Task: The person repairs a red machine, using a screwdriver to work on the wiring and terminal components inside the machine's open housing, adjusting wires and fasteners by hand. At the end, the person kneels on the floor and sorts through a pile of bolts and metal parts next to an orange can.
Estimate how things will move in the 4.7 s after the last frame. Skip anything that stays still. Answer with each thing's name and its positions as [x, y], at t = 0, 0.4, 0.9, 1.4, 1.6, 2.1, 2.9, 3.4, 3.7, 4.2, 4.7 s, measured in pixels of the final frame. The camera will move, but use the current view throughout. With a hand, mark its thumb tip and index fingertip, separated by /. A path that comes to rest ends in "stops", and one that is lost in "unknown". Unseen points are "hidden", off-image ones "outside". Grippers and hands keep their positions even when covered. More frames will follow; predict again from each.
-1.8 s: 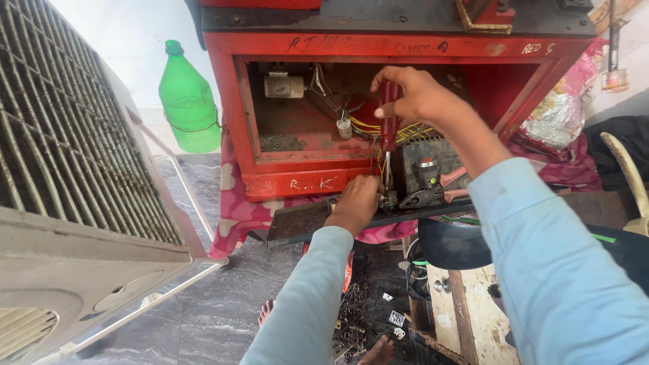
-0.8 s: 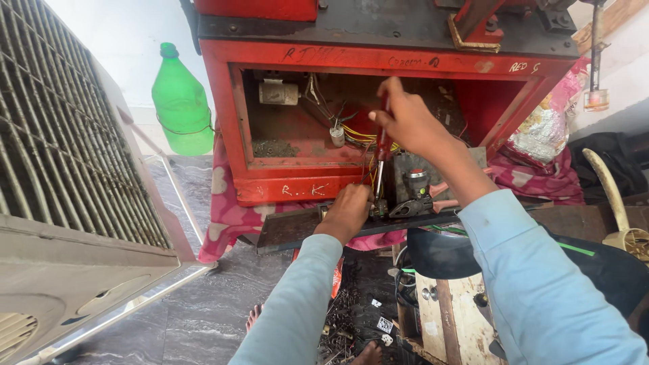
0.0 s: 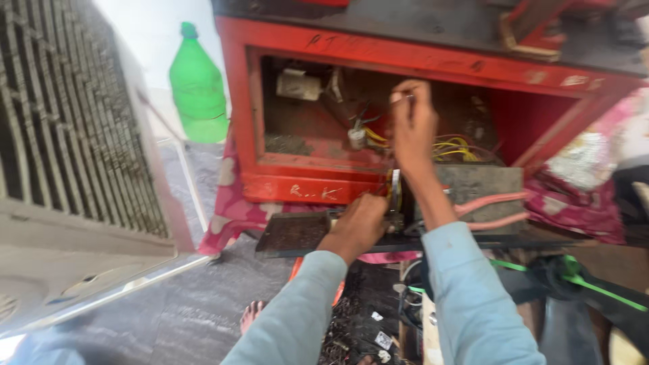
red-handled screwdriver: [396, 157] [394, 158] [393, 156] [402, 156] [382, 156] [385, 158] [389, 160] [393, 159] [383, 159] [391, 160] [390, 159]
left hand: [388, 226]/[382, 212] [388, 231]/[378, 221] [386, 229]/[378, 220] [388, 229]/[384, 217] [389, 231]/[381, 220] [392, 230]/[384, 215] [385, 230]/[383, 222] [389, 226]/[385, 220] [393, 220]/[384, 221] [387, 239]/[384, 223] [381, 225]/[385, 218]
right hand: [398, 95]/[398, 97] [386, 99]/[389, 93] [384, 99]/[388, 100] [397, 96]/[404, 99] [384, 91]/[370, 105] [387, 92]/[371, 104] [388, 89]/[368, 112] [374, 113]/[383, 100] [370, 123]/[373, 116] [388, 115]/[378, 117] [380, 119]/[386, 127]

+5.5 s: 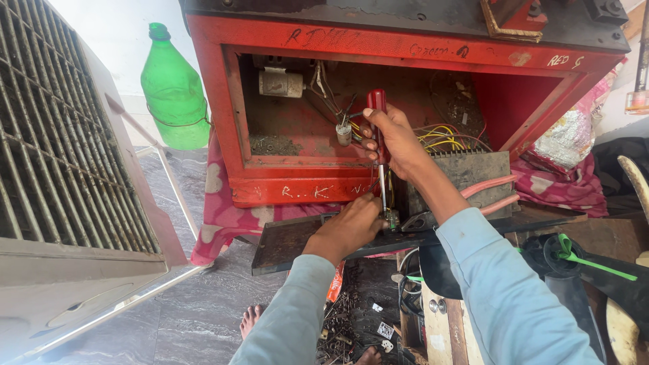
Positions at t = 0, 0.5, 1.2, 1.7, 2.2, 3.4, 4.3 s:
red-handled screwdriver: [380, 150] [385, 150] [380, 152] [381, 152] [386, 156] [385, 155] [403, 154]
left hand: [385, 225]/[378, 207] [381, 222]/[376, 212] [374, 218]/[375, 212] [380, 225]/[379, 208] [372, 221]/[372, 223] [376, 224]/[368, 225] [364, 215]/[372, 215]
right hand: [366, 110]/[371, 116] [371, 109]/[378, 116] [362, 110]/[370, 126] [363, 112]/[372, 127] [360, 149]/[379, 144] [359, 148]/[371, 135] [383, 129]/[385, 124]

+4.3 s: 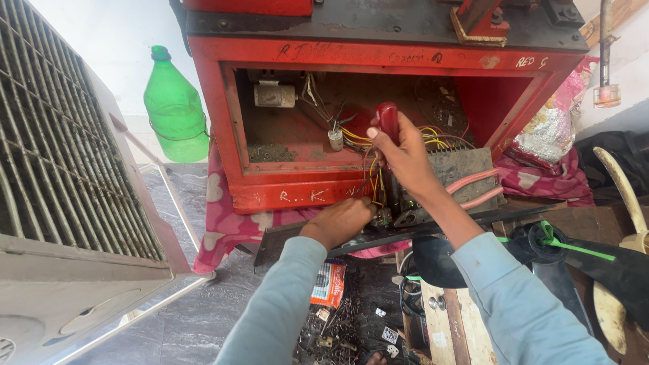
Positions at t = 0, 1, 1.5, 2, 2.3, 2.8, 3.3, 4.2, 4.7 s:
red-handled screwdriver: [391, 154] [386, 149] [386, 159] [387, 150] [387, 151] [385, 151] [384, 151] [377, 149] [381, 156]
left hand: [360, 216]/[367, 216] [374, 215]/[378, 201] [372, 216]/[383, 205] [371, 216]/[379, 200] [370, 218]/[379, 201] [375, 216]/[378, 202] [376, 215]/[378, 203] [377, 216]/[377, 204] [375, 217]/[375, 208]
right hand: [371, 132]/[373, 127] [377, 109]/[375, 119] [393, 96]/[378, 135] [411, 86]/[384, 124] [413, 86]/[385, 125] [407, 85]/[382, 125] [403, 85]/[380, 125] [373, 87]/[368, 103] [362, 92]/[375, 109]

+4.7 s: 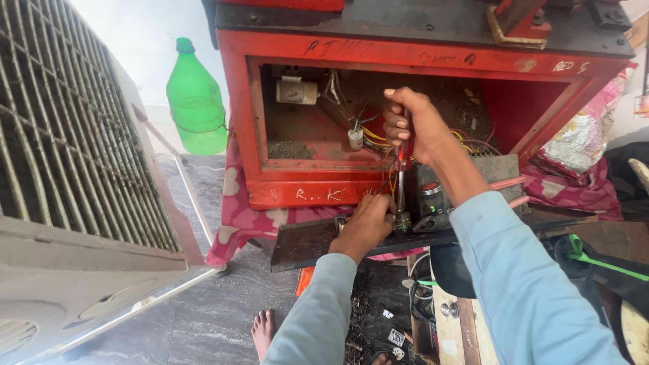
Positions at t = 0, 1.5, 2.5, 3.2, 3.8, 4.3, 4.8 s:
red-handled screwdriver: [403, 158] [409, 159] [417, 158] [405, 179] [404, 187] stops
left hand: [391, 220]/[392, 210] [386, 222]/[389, 212] [388, 230]/[382, 226] [384, 200]/[379, 197] [383, 202]/[382, 202] [383, 213]/[387, 209] [385, 208]/[387, 208]
right hand: [387, 91]/[399, 109] [424, 114]/[395, 136] [435, 113]/[405, 137] [388, 195]/[389, 178] [392, 206]/[389, 180] [398, 207]/[399, 186] [397, 206]/[398, 187]

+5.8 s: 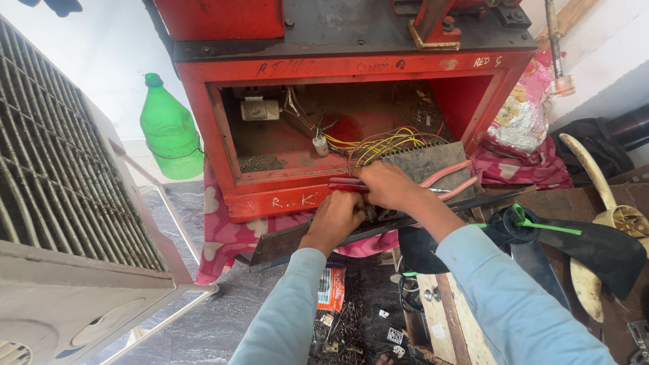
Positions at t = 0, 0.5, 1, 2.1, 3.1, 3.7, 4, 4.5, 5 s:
red-handled screwdriver: [374, 187] [379, 186] [401, 181] [574, 234] [569, 297] [526, 215] [414, 176] [381, 184] [416, 177]
left hand: [360, 215]/[359, 208] [356, 197]/[353, 193] [367, 181]/[371, 180] [541, 219]/[541, 215] [509, 227]/[504, 230] [405, 184]/[402, 177] [344, 170]/[338, 171] [349, 204]/[351, 203] [372, 203]/[370, 198]
right hand: [371, 195]/[358, 179] [363, 201]/[368, 185] [375, 181]/[380, 171] [544, 214]/[544, 212] [544, 306]/[548, 296] [500, 223]/[502, 223] [401, 190]/[403, 174] [371, 196]/[377, 173] [401, 190]/[406, 172]

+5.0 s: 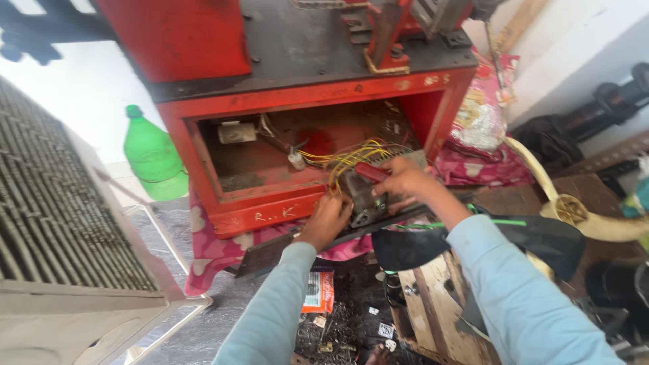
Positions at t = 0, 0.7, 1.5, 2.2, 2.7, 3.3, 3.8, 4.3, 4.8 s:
red-handled screwdriver: [388, 180] [564, 292] [434, 187] [361, 186] [361, 186] [365, 182] [365, 179] [362, 183] [367, 185]
left hand: [349, 209]/[347, 203] [536, 258]/[532, 253] [379, 184]/[376, 182] [336, 219]/[333, 217] [339, 220]/[336, 217] [341, 222]/[338, 219] [343, 225]/[338, 222] [341, 219]/[339, 216] [342, 220]/[341, 216]
right hand: [375, 194]/[379, 177] [543, 303]/[544, 291] [422, 210]/[412, 196] [356, 197]/[349, 177] [349, 190]/[353, 166] [350, 185]/[353, 164] [353, 186]/[354, 169] [354, 196]/[352, 169] [364, 198]/[354, 171]

